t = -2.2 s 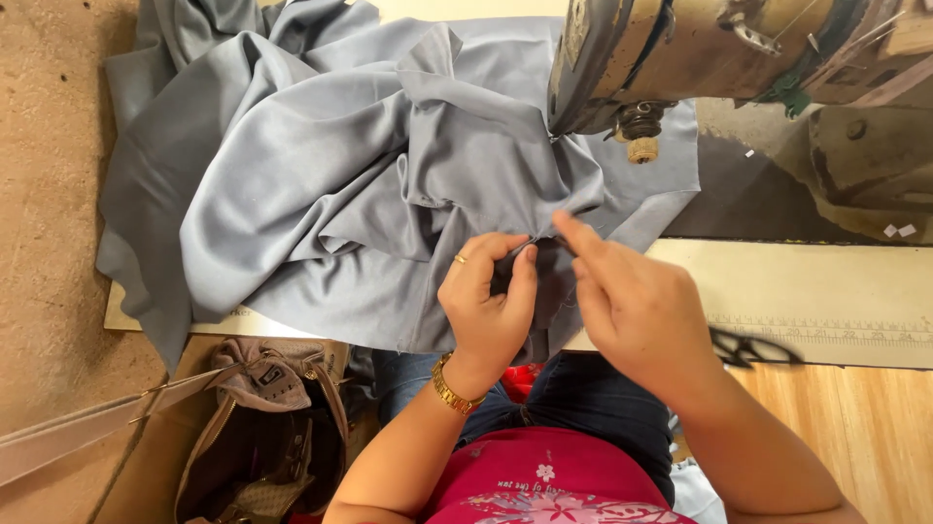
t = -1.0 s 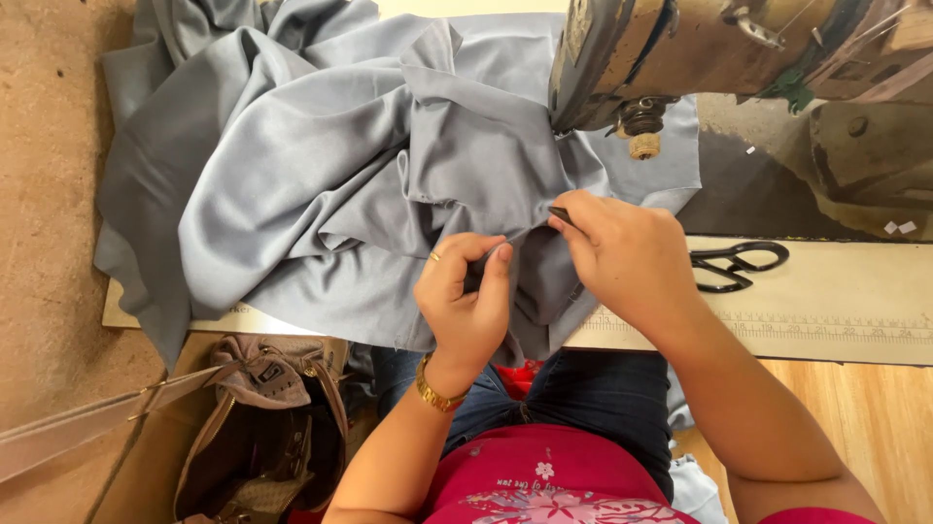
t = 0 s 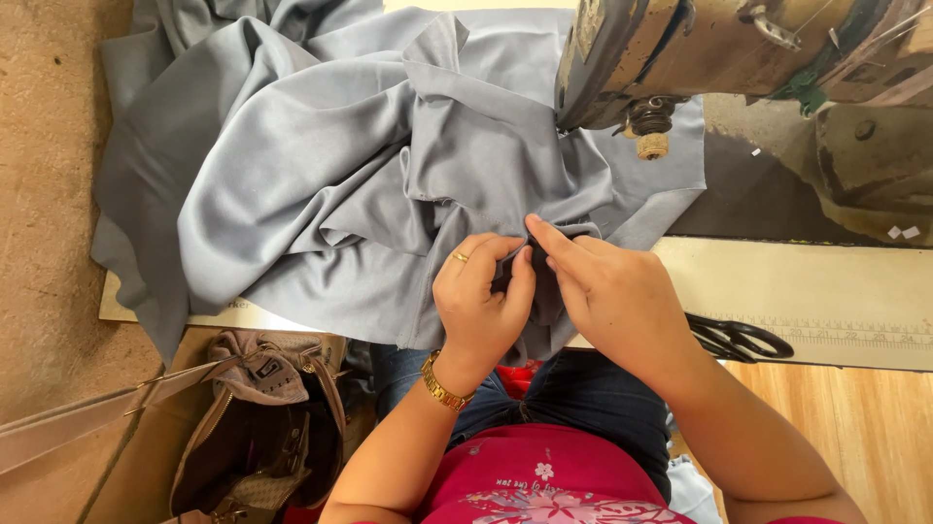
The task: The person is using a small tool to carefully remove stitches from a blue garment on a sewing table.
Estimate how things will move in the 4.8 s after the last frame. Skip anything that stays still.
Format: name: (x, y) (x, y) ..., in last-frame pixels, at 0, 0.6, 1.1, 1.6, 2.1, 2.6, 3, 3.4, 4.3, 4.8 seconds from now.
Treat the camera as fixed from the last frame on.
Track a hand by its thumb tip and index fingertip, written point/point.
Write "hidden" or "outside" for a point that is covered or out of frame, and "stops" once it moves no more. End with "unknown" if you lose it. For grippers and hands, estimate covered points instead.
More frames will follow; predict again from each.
black-handled scissors: (697, 326) (681, 290) (700, 288) (677, 341) (670, 324) (676, 261) (676, 252) (687, 325) (655, 323) (712, 268)
small blue-grey fabric pocket piece: (488, 175) (489, 175) (490, 174) (492, 176) (489, 178) (510, 276) (517, 280) (517, 296) (508, 309) (485, 290)
left hand: (520, 244)/(520, 248) (518, 251)/(517, 259) (508, 237)/(505, 239) (505, 253)/(505, 254) (500, 255)/(500, 256) (473, 243)/(469, 256) (485, 251)/(479, 261) (490, 250)/(494, 252) (500, 259)/(500, 260) (406, 263)/(417, 263)
right hand: (557, 257)/(527, 223) (544, 243)/(548, 237) (556, 231)/(554, 212) (544, 268)/(514, 229) (534, 266)/(509, 224) (545, 211)/(551, 209) (550, 221)/(559, 219) (548, 263)/(520, 229) (522, 262)/(500, 226) (597, 189)/(611, 190)

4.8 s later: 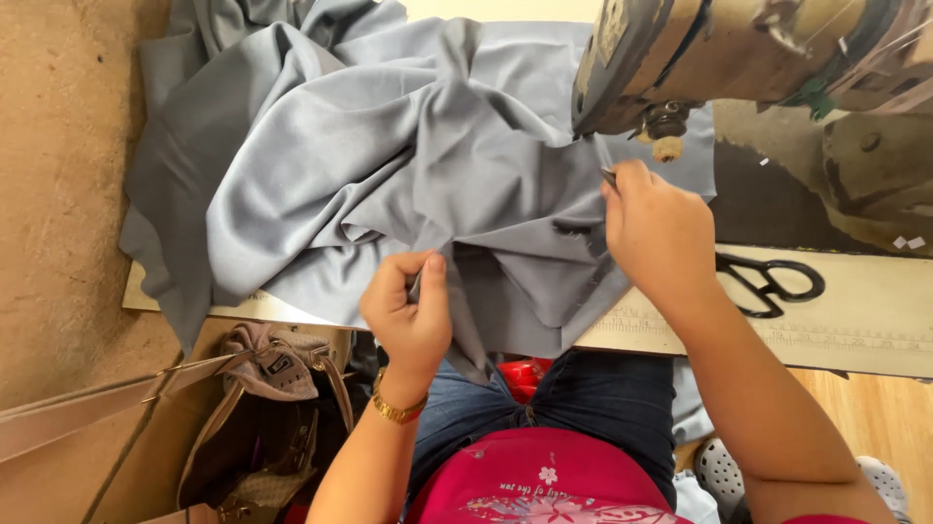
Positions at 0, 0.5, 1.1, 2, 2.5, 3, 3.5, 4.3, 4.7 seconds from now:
black-handled scissors: (723, 268) (645, 271) (742, 228) (795, 253) (812, 245) stops
blue-grey garment: (364, 189) (364, 195) (369, 178) (382, 178) stops
small blue-grey fabric pocket piece: (503, 284) (506, 306) (358, 256) (624, 315) (656, 386) (622, 324) (612, 342) (597, 333) (575, 317)
left hand: (428, 256)/(438, 256) (484, 253)/(470, 249) (373, 204)/(364, 211) (584, 295)/(561, 349) (649, 364)/(629, 330) (606, 326)/(607, 318) (592, 339)/(582, 336) (572, 373)/(564, 390) (587, 380)/(574, 388)
right hand: (611, 191)/(624, 193) (514, 252)/(521, 245) (623, 226)/(633, 225) (688, 177)/(705, 157) (700, 347)/(672, 347) (642, 333)/(631, 332) (723, 299)/(692, 292) (697, 339)/(677, 345) (603, 378)/(597, 351)

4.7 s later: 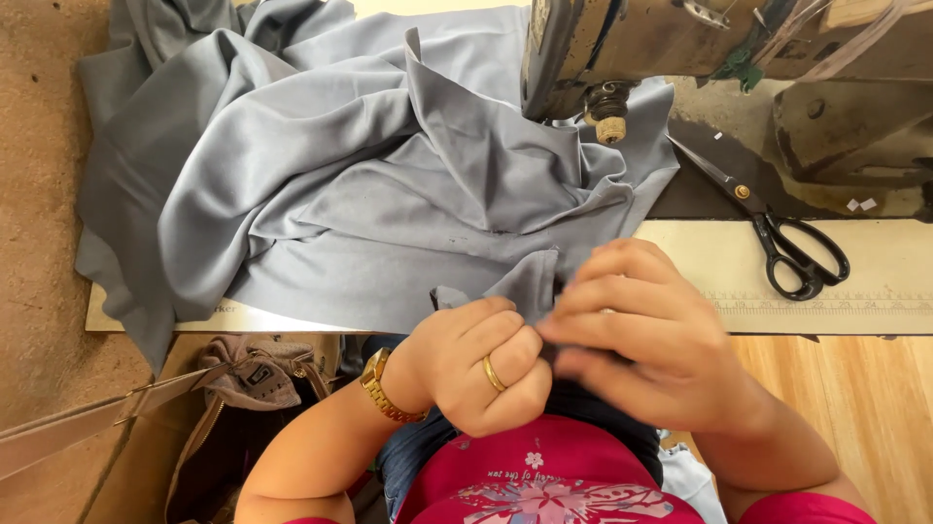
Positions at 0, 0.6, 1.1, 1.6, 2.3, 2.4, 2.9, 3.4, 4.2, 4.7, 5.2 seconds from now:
blue-grey garment: (332, 175) (332, 175) (332, 175) (332, 175) (332, 175) (332, 175) (332, 175) (338, 159) (292, 182) (309, 186) (331, 192)
small blue-grey fabric pocket piece: (518, 298) (529, 306) (531, 301) (550, 303) (574, 259) (569, 257) (835, 220) stops
left hand: (536, 359)/(528, 369) (526, 355)/(505, 377) (528, 353)/(507, 369) (615, 450)/(568, 407) (469, 235)/(448, 249) (467, 224)/(451, 240) (478, 208)/(470, 189) (480, 170)/(470, 133) (297, 141)/(303, 133) unknown
right hand: (552, 357)/(546, 330) (639, 332)/(627, 330) (755, 384)/(741, 401) (607, 285)/(607, 292) (699, 207)/(689, 205) (683, 198)/(677, 206) (853, 174)/(849, 187) (642, 277)/(662, 247) (514, 331)/(491, 330) (490, 298)/(480, 230) (481, 183)/(479, 183)

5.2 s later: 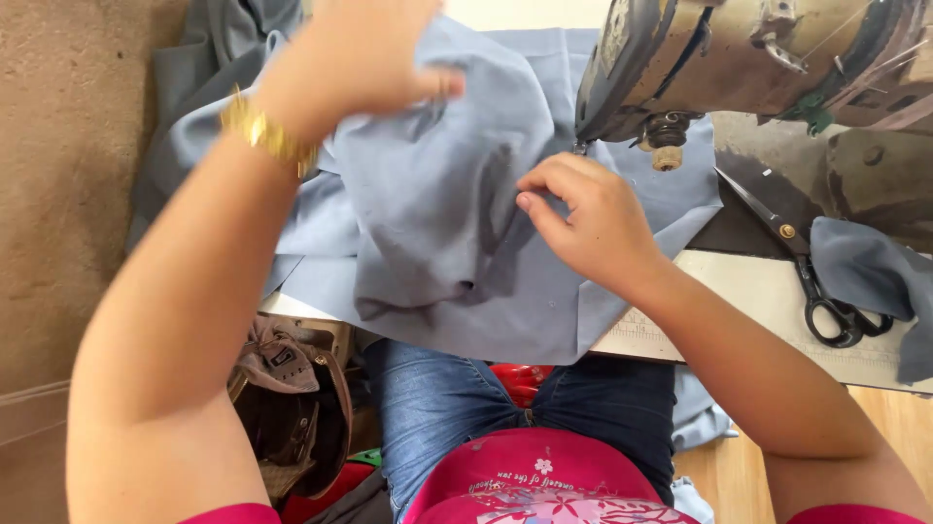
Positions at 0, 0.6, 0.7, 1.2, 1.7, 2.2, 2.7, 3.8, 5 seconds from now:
blue-grey garment: (379, 189) (365, 196) (367, 196) (359, 189) (355, 186) (339, 169) stops
left hand: (459, 88)/(423, 30) (410, 125)/(407, 109) (428, 112)/(400, 117) (416, 96)/(400, 67) (431, 146)/(417, 88) (432, 149)/(415, 86) stops
right hand: (528, 196)/(526, 196) (499, 265)/(488, 197) (499, 266)/(488, 198) (499, 262)/(487, 198) (423, 100)/(427, 112) (428, 98)/(431, 109) (429, 87)/(428, 105) (465, 44)/(458, 64) (439, 76)/(433, 81)

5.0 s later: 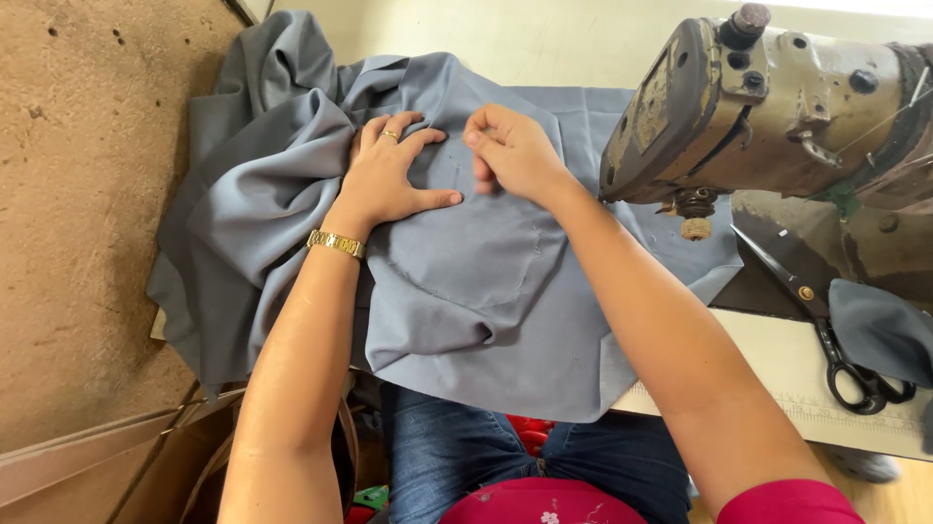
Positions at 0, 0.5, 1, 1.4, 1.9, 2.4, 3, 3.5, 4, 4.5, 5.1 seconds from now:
left hand: (461, 202)/(440, 142) (461, 202)/(441, 141) (465, 201)/(441, 141) (463, 203)/(440, 141) (464, 204)/(443, 141) (456, 180)/(438, 137) (509, 273)/(517, 190) (518, 275)/(518, 178) (518, 243)/(511, 169) (517, 242)/(512, 170) (389, 125)/(416, 109)
right hand: (472, 136)/(465, 141) (509, 291)/(540, 301) (469, 174)/(477, 175) (454, 157)/(462, 160) (471, 152)/(481, 166) (488, 192)/(494, 193) (540, 238)/(545, 223) (568, 295)/(578, 295) (531, 308)/(539, 304) (524, 299)/(524, 282) (518, 383)/(501, 371)

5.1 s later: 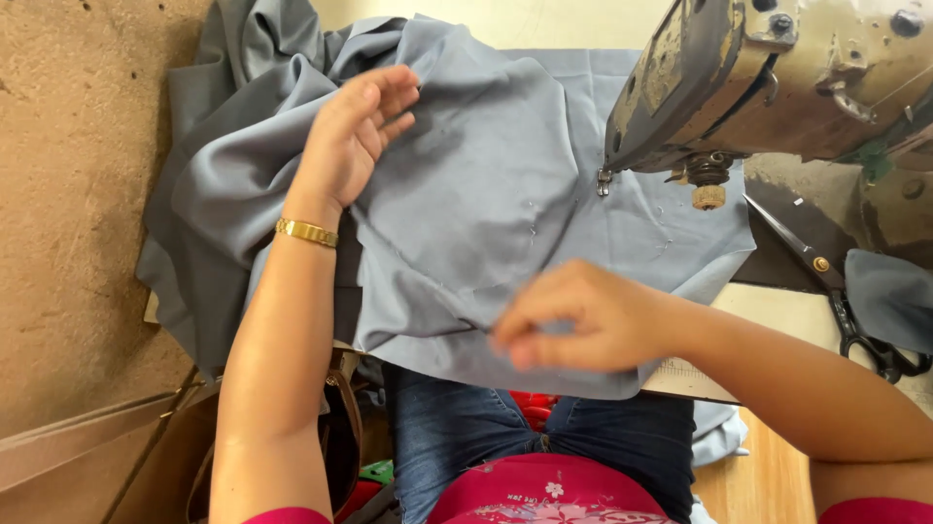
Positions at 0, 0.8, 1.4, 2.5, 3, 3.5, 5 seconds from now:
blue-grey garment: (364, 215) (357, 204) (358, 206) (367, 209) (275, 242) (307, 443) (434, 437)
large blue-grey fabric panel: (598, 240) (598, 240) (598, 240) (598, 240) (598, 240) (598, 240) (521, 229)
left hand: (373, 91)/(404, 74) (388, 260)/(383, 245) (284, 247)/(291, 260) (470, 382)/(462, 395) (404, 358)/(234, 246) (309, 487)/(316, 397) (486, 283)/(464, 202)
right hand: (514, 362)/(498, 350) (438, 237)/(410, 189) (438, 238)/(411, 189) (440, 235)/(414, 191) (374, 272)/(333, 265) (577, 377)/(559, 316) (634, 354)/(636, 273)

